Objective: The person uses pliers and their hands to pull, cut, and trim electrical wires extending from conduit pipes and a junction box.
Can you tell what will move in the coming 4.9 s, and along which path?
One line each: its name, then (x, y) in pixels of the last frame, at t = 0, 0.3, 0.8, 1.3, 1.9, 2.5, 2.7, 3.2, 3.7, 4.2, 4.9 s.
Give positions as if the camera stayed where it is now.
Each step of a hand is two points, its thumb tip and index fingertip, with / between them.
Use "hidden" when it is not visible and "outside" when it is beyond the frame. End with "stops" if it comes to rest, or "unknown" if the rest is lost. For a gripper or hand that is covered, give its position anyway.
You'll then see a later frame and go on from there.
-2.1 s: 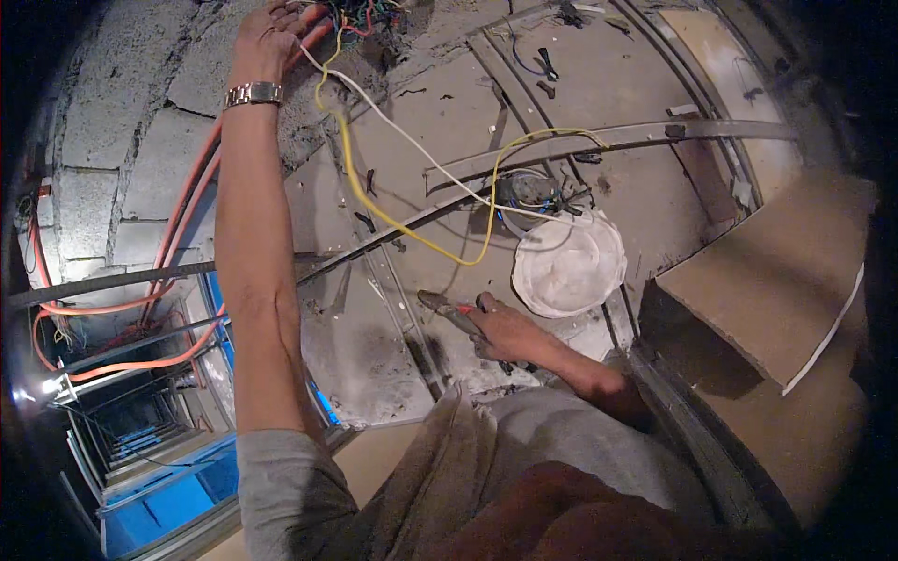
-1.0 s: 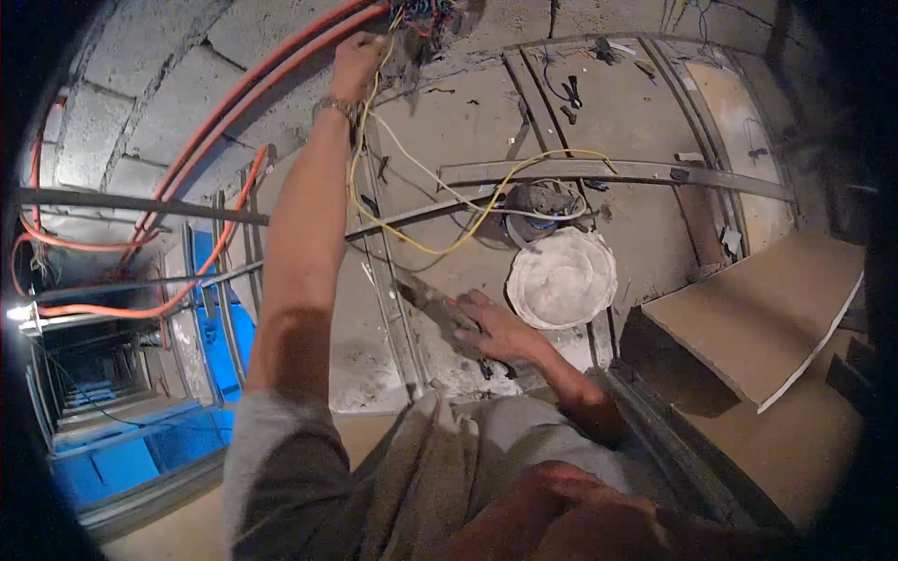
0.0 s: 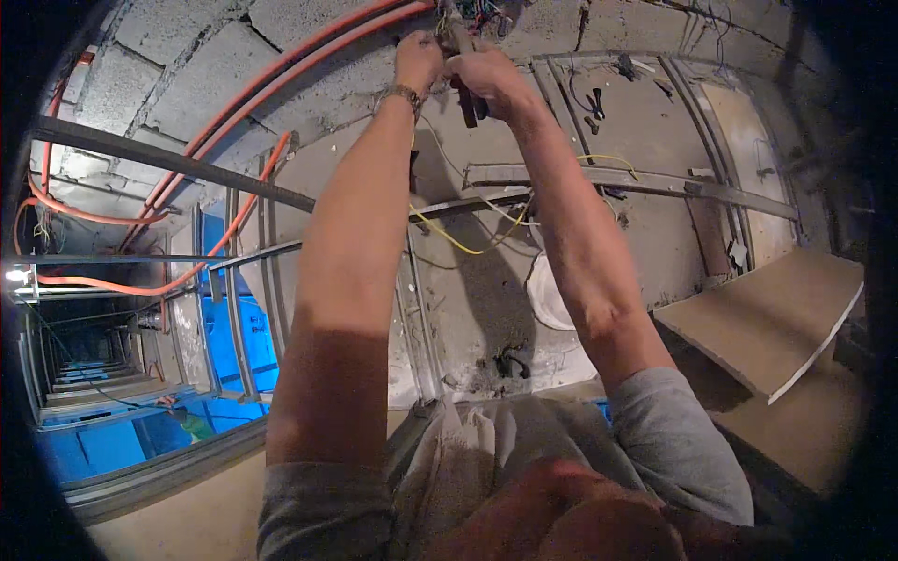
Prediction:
red and black handled pliers: (464, 63) (505, 31) (528, 10) (528, 27) (530, 31) (529, 29) (527, 29) (522, 23) (496, 31) (514, 26) (515, 34)
yellow wire: (446, 236) (444, 231) (440, 236) (443, 234) (433, 233) (425, 210) (415, 227) (446, 228) (431, 233) (437, 223) (445, 225)
white wire: (443, 151) (447, 159) (447, 163) (461, 163) (447, 158) (424, 160) (416, 176) (463, 171) (441, 166) (448, 159) (454, 170)
left hand: (433, 40)/(431, 39) (432, 35)/(424, 42) (438, 31)/(433, 35) (456, 46)/(454, 45) (416, 29)/(423, 37) outside/(407, 9) (414, 23)/(404, 32) (469, 60)/(460, 52) (443, 7)/outside (448, 22)/(445, 20) (471, 33)/(468, 35)
right hand: (444, 70)/(446, 61) (518, 18)/(481, 15) outside outside (559, 1)/outside (545, 3)/(516, 0) (546, 7)/(519, 5) (529, 9)/(499, 12) (514, 22)/(481, 18) (532, 20)/(496, 15) (531, 22)/(508, 19)

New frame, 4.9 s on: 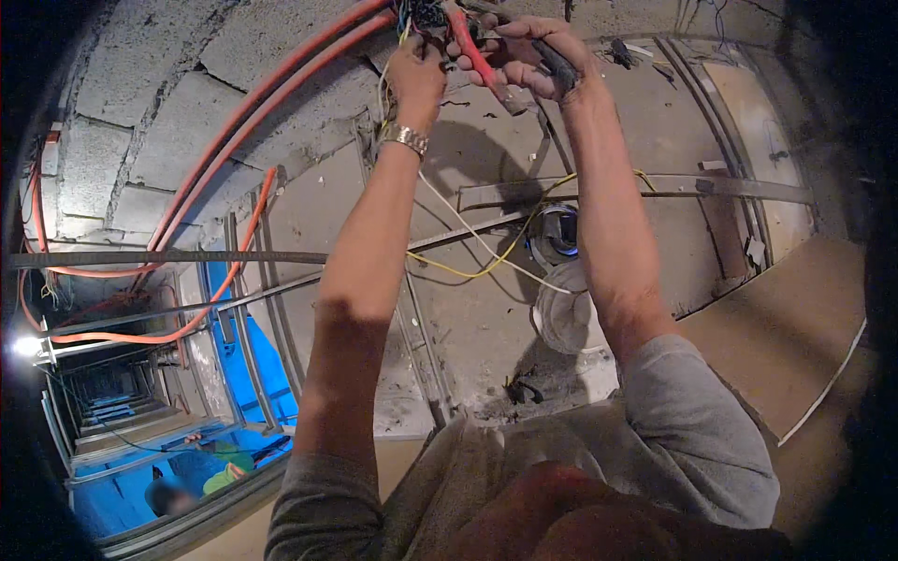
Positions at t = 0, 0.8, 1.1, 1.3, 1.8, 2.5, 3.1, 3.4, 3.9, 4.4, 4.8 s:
red and black handled pliers: (488, 42) (488, 38) (488, 41) (484, 49) (436, 61) (429, 99) (427, 167) (441, 191) (470, 162) (482, 169) (497, 156)
left hand: (441, 45)/(439, 48) (426, 26)/(426, 32) (427, 35)/(441, 31) (429, 37)/(441, 31) (459, 117)/(463, 112) (536, 309)/(524, 289) outside unknown
right hand: (504, 26)/(477, 25) (500, 23)/(461, 30) (495, 29)/(460, 40) (488, 39)/(457, 43) (444, 98)/(442, 70) (415, 97)/(408, 94) (415, 174)/(416, 178) (426, 190)/(434, 186) (458, 157)/(462, 162) (458, 171)/(474, 164) (475, 159)/(482, 156)

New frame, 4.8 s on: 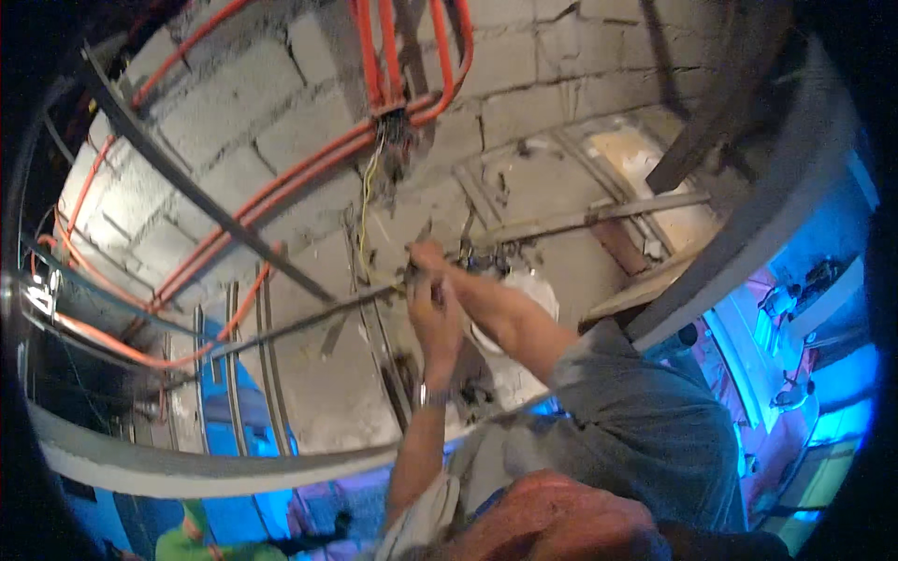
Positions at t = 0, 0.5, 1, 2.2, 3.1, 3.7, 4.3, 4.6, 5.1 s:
red and black handled pliers: (421, 244) (406, 253) (392, 263) stops
left hand: (449, 281)/(438, 275) (389, 256)/(381, 253) (374, 276)/(369, 296) (382, 265)/(376, 283) (374, 274)/(371, 290) (375, 279)/(372, 290) (375, 272)/(373, 291) (378, 269)/(376, 287) (367, 279)/(366, 294)
right hand: (407, 249)/(413, 249) (390, 263)/(399, 261) (375, 278)/(389, 273) (425, 67)/(424, 53) outside outside outside outside outside

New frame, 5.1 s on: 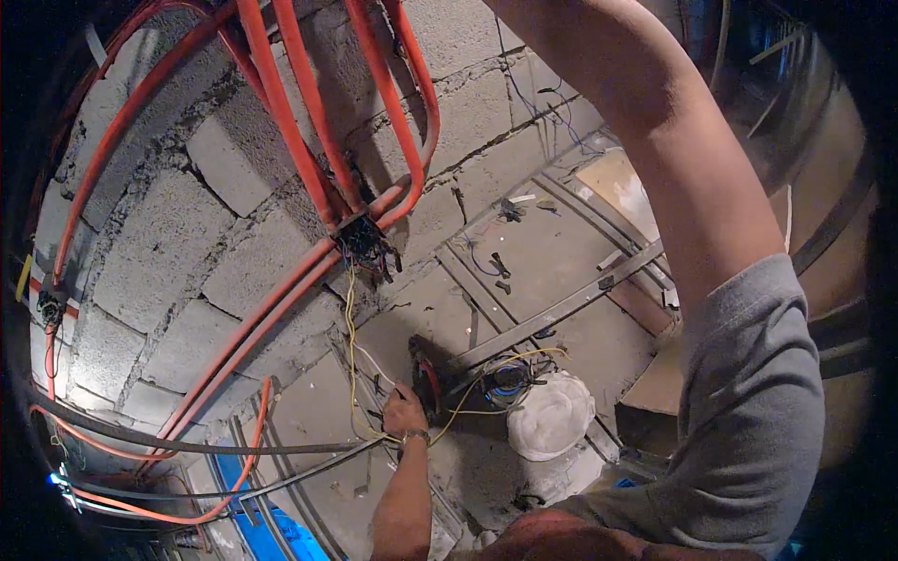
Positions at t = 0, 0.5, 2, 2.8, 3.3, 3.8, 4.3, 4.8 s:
right hand: outside outside outside outside outside outside (525, 19)/(513, 11) (524, 18)/(513, 6)

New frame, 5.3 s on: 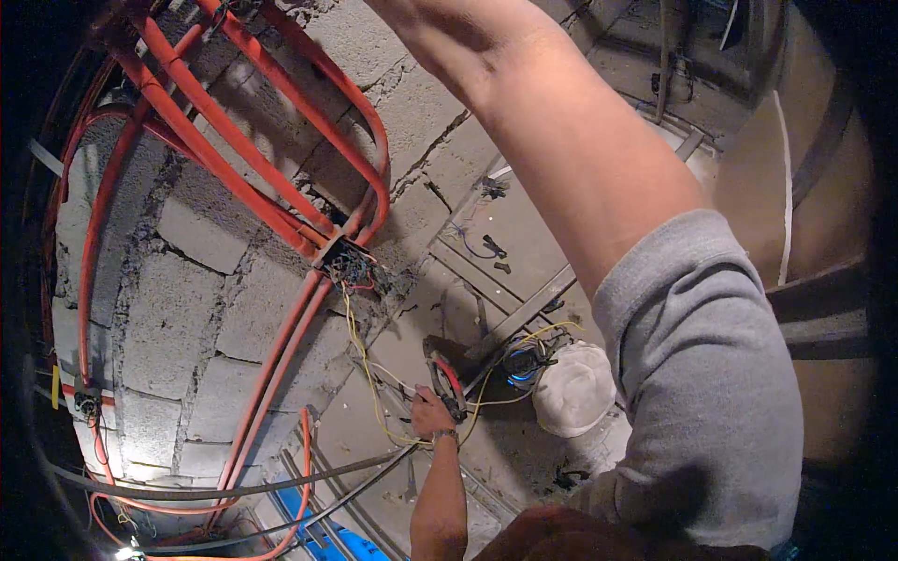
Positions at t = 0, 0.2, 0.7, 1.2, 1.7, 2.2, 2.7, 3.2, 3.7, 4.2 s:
red and black handled pliers: (443, 374) (443, 374) (443, 374) (443, 374) (443, 374) (443, 374) (443, 374) (451, 361) (451, 356) (386, 83)
left hand: (419, 387)/(422, 395) (420, 387)/(424, 395) (419, 386)/(426, 396) (422, 386)/(428, 394) (425, 384)/(429, 393) (422, 389)/(427, 397) (421, 379)/(427, 390) (437, 379)/(439, 387) (422, 383)/(429, 392) (421, 386)/(429, 395)
right hand: (383, 7)/outside outside outside outside/(265, 3) outside/(279, 1) (262, 10)/(261, 18) (347, 233)/(339, 212) (459, 377)/(459, 374) (447, 366)/(451, 368) (383, 116)/(381, 99)

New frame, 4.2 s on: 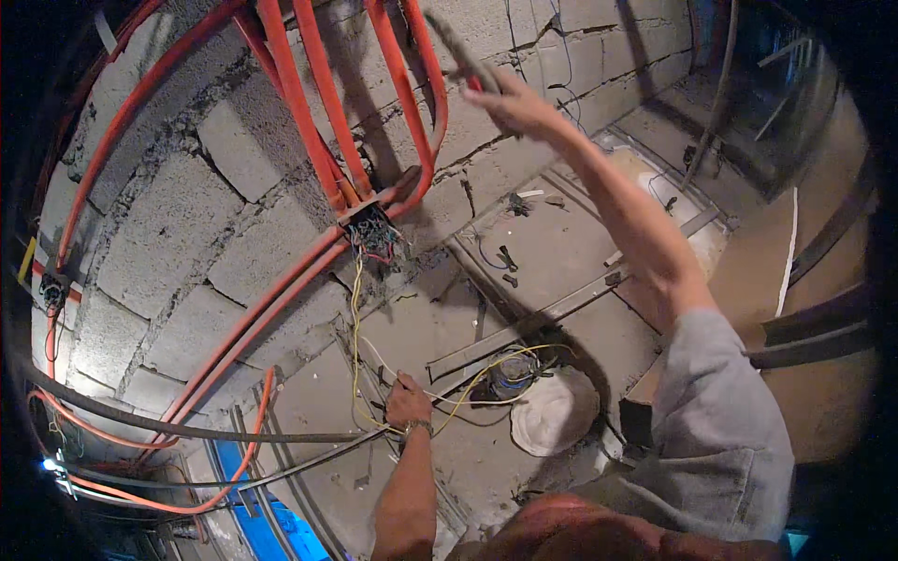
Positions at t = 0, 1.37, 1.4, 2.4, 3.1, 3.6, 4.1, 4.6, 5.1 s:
red and black handled pliers: (474, 73) (445, 24) (445, 23) (450, 18) (443, 18) (456, 25) (445, 25) (448, 29) (436, 16)
right hand: (463, 100)/(461, 86) (424, 26)/(422, 16) (425, 21)/(422, 12) outside (418, 7)/outside outside outside (411, 6)/(420, 24) (427, 27)/(433, 8)

